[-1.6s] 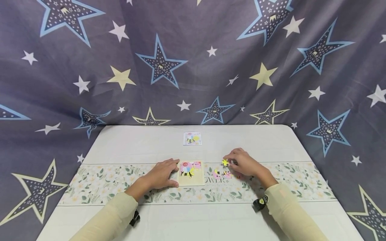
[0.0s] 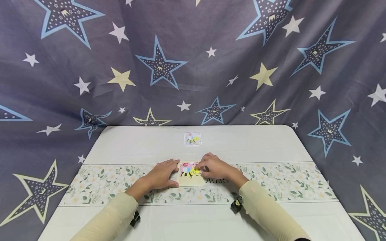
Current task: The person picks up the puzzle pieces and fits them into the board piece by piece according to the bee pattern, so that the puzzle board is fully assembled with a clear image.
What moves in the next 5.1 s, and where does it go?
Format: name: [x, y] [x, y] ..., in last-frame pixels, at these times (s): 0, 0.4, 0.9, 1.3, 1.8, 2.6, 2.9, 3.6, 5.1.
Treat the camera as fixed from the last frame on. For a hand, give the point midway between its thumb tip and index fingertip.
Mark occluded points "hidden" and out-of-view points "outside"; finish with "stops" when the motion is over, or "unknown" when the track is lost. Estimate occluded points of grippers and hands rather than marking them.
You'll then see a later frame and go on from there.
pink bee-tail puzzle piece: hidden hidden hidden hidden hidden [217, 175] [217, 175] [216, 175] [188, 180]
right hand: [194, 170] [192, 171] [192, 171] [194, 170] [202, 168] [211, 174] [211, 174] [211, 174] [185, 179]

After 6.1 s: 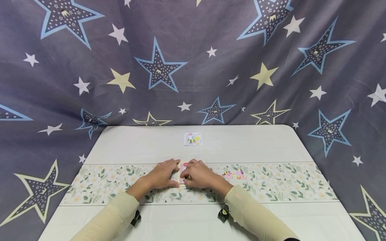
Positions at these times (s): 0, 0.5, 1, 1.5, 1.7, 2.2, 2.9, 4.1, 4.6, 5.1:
pink striped bee-belly puzzle piece: [227, 175] [227, 175] [227, 175] hidden hidden hidden [227, 174] [226, 175] [222, 173] [212, 174]
right hand: [179, 179] [179, 179] [179, 179] [189, 174] [193, 171] [206, 169] [221, 172] [220, 174] [216, 172] [207, 173]

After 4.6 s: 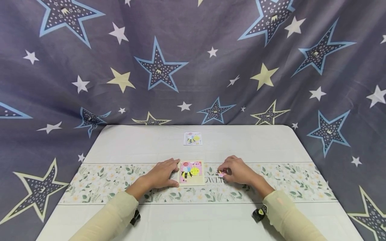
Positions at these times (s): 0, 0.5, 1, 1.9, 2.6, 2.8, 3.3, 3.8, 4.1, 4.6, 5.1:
pink striped bee-belly puzzle piece: [221, 173] [212, 174] [202, 176] [191, 178] stops
right hand: [216, 172] [207, 173] [197, 176] [185, 178] [186, 179] [186, 179] [185, 179] [186, 179] [190, 173] [207, 167] [222, 165]

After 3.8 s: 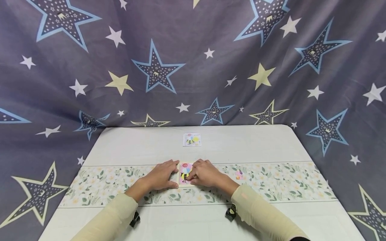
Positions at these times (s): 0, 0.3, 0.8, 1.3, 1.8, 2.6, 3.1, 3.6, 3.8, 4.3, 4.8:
pink and orange corner puzzle piece: [239, 175] [239, 175] [239, 175] [239, 175] [239, 175] [239, 174] [236, 174] [228, 173] [224, 173] [213, 175] [204, 179]
right hand: [185, 180] [189, 174] [206, 168] [221, 166] [233, 170] [234, 174] [230, 173] [223, 172] [219, 172] [207, 175] [199, 178]

